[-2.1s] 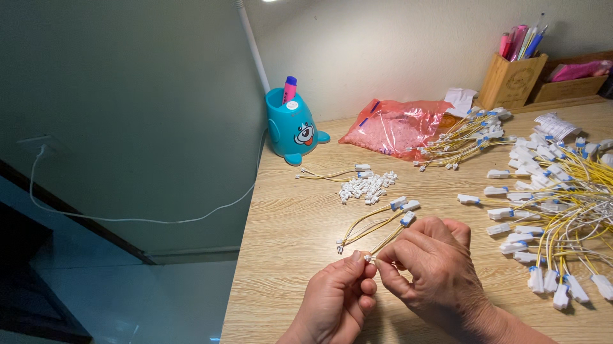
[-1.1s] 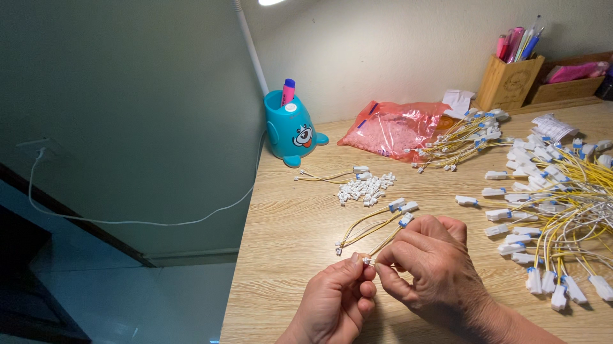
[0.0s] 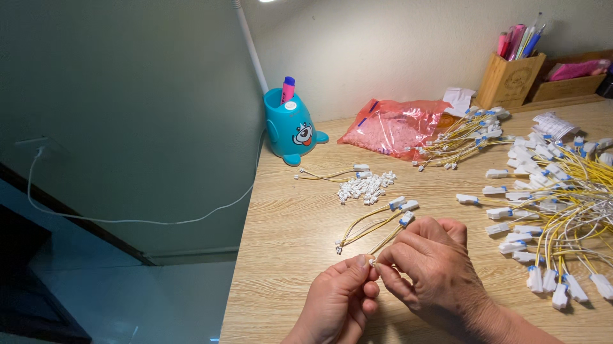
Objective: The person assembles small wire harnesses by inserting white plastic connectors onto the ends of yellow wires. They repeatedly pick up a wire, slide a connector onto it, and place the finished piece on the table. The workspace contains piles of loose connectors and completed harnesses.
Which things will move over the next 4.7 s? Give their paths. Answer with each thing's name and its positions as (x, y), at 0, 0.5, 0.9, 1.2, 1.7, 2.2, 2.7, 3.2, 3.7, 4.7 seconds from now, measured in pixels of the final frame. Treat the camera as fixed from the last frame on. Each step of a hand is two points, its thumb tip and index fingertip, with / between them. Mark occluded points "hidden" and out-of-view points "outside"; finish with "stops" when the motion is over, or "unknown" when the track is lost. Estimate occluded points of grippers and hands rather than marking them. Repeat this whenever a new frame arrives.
yellow and white wire harness with white-blue plug: hidden hidden hidden (391, 258) (372, 238) (370, 230) (368, 229) (368, 228) (368, 226) (383, 218)
small white plastic connector: (372, 261) (370, 259) (370, 261) (361, 253) (317, 235) (313, 233) (312, 233) (314, 234) (315, 234) (338, 213)
left hand: (367, 257)/(369, 267) (366, 258)/(367, 263) (366, 258)/(368, 264) (357, 251)/(358, 254) (313, 230)/(317, 237) (308, 232)/(313, 234) (307, 233)/(312, 233) (308, 234)/(312, 235) (312, 232)/(314, 235) (347, 257)/(342, 238)
right hand: (378, 262)/(385, 271) (376, 265)/(379, 269) (377, 262)/(382, 271) (377, 268)/(380, 254) (403, 251)/(397, 249) (408, 239)/(403, 223) (419, 227)/(407, 218) (412, 227)/(407, 204) (418, 228)/(416, 198) (444, 195)/(438, 184)

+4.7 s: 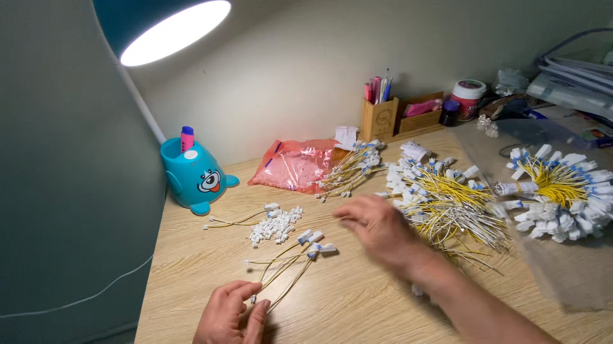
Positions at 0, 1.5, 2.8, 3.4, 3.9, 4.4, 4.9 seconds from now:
yellow and white wire harness with white-blue plug: hidden (321, 286) (319, 303) (311, 310) (307, 323) stops
left hand: (264, 304)/(258, 285) (298, 317)/(302, 308) (269, 311)/(272, 316) (278, 314)/(282, 318) (241, 253)/(244, 248) (259, 244)/(257, 251) (281, 317)/(280, 308)
right hand: (341, 226)/(335, 217) (339, 266)/(333, 261) (358, 286)/(379, 298) (293, 320)/(294, 306) (286, 326)/(287, 329) (286, 326)/(287, 327) (288, 319)/(283, 324)

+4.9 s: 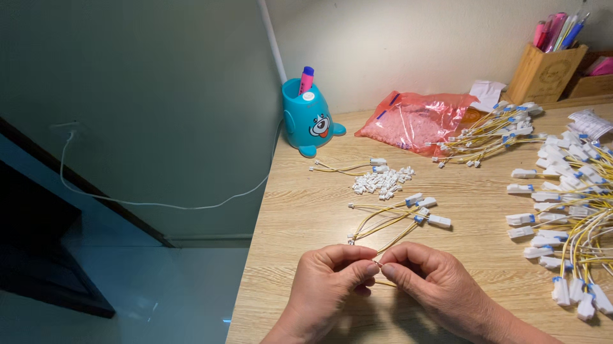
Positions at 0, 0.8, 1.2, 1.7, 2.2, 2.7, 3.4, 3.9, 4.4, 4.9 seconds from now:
yellow and white wire harness with white-blue plug: (407, 281) (407, 279) (409, 280) (410, 294) (415, 294) (418, 292) (423, 297) (408, 282) (409, 281) (412, 279)
small white plastic connector: (374, 263) (367, 260) (367, 261) (369, 266) (373, 270) (376, 275) (381, 281) (366, 265) (367, 267) (368, 270)
left hand: (378, 265)/(377, 256) (368, 262)/(366, 258) (367, 263)/(366, 260) (370, 266)/(369, 265) (373, 269)/(372, 270) (376, 275)/(376, 275) (382, 281)/(381, 281) (366, 266)/(366, 271) stops
right hand: (385, 269)/(377, 273) (387, 266)/(381, 269) (385, 268)/(387, 281) (387, 272)/(389, 283) (388, 275)/(391, 283) (407, 283)/(399, 291) (390, 281)/(395, 285) (384, 300)/(386, 290) (382, 302)/(383, 298) (384, 300)/(394, 301)

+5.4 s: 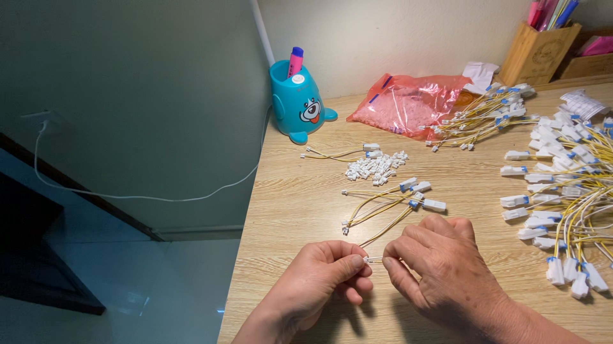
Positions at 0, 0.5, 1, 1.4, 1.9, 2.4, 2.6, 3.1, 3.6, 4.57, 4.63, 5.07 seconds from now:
yellow and white wire harness with white-blue plug: (417, 258) (416, 257) (421, 254) (422, 256) (427, 262) (393, 237) (391, 241) (391, 234) stops
small white plastic connector: (366, 259) (366, 259) (367, 260) (368, 262) (372, 267) (346, 246) (339, 245) (335, 242) (339, 245) (342, 247) (342, 248) (343, 239)
left hand: (366, 258)/(367, 264) (366, 259)/(368, 265) (367, 259)/(368, 267) (368, 261)/(370, 267) (372, 266)/(373, 271) (347, 248)/(348, 251) (338, 245)/(341, 246) (334, 243)/(336, 247) (337, 245)/(340, 251) (338, 245)/(343, 254) (339, 245)/(344, 254) (346, 250)/(341, 236)
right hand: (386, 259)/(394, 266) (384, 259)/(390, 265) (384, 257)/(388, 264) (381, 259)/(387, 265) (378, 263)/(385, 268) (401, 259)/(395, 221) (413, 254)/(405, 239) (438, 229)/(417, 222) (438, 231)/(430, 220) (434, 233)/(430, 223) (432, 234)/(431, 224) (433, 234)/(429, 220)

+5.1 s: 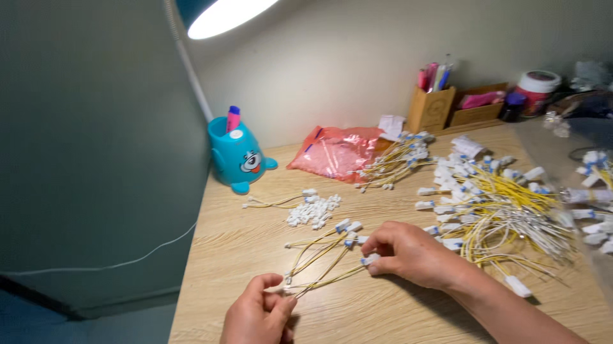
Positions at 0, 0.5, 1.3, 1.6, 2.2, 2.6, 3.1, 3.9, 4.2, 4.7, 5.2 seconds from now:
yellow and white wire harness with white-blue plug: hidden hidden (344, 275) (332, 299) (340, 308) (349, 313) (355, 316) (345, 304) (355, 308) (366, 310) (358, 326)
left hand: (291, 299)/(286, 285) (295, 294)/(280, 272) (316, 303)/(307, 268) (328, 306)/(333, 302) (312, 325)/(314, 332) (310, 319)/(310, 330) (319, 320)/(318, 326) (307, 298)/(313, 303) (325, 308)/(328, 309) (322, 325)/(320, 311) (280, 247)/(281, 243)
right hand: (369, 270)/(365, 257) (424, 204)/(432, 201) (351, 255)/(354, 254) (352, 266)/(346, 282) (372, 276)/(379, 293) (383, 295)/(394, 298) (345, 315)/(353, 320) (352, 297)/(361, 307) (337, 309)/(338, 314) (339, 297)/(340, 303) (332, 321)/(335, 325)

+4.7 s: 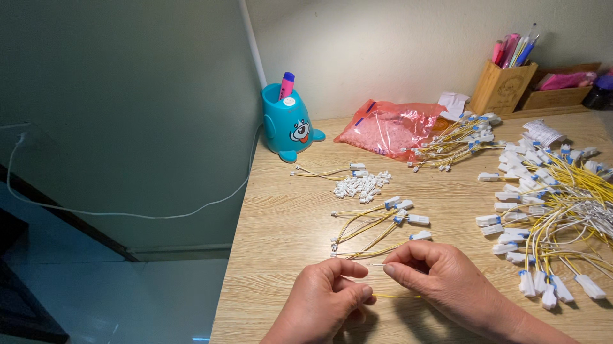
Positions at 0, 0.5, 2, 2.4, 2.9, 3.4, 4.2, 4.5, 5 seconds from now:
yellow and white wire harness with white-blue plug: (414, 285) (402, 299) (404, 294) (398, 293) (410, 287) (409, 287) (413, 282) (412, 284) (416, 288)
small white plastic connector: hidden hidden hidden (354, 256) (362, 274) (365, 276) (367, 279) (366, 281) (368, 284)
left hand: (369, 291)/(367, 279) (331, 213)/(331, 209) (356, 189)/(361, 189) (354, 259)/(356, 254) (362, 271)/(362, 275) (366, 276)/(366, 281) (367, 278)/(368, 287) (367, 281)/(368, 290) (370, 283)/(369, 293)
right hand: (386, 269)/(386, 275) (376, 290)/(378, 295) (373, 290)/(376, 290) (379, 287)/(381, 291) (383, 281)/(381, 282) (384, 283)/(382, 283) (386, 283)/(387, 287) (384, 287)/(386, 289) (386, 286)/(386, 292)

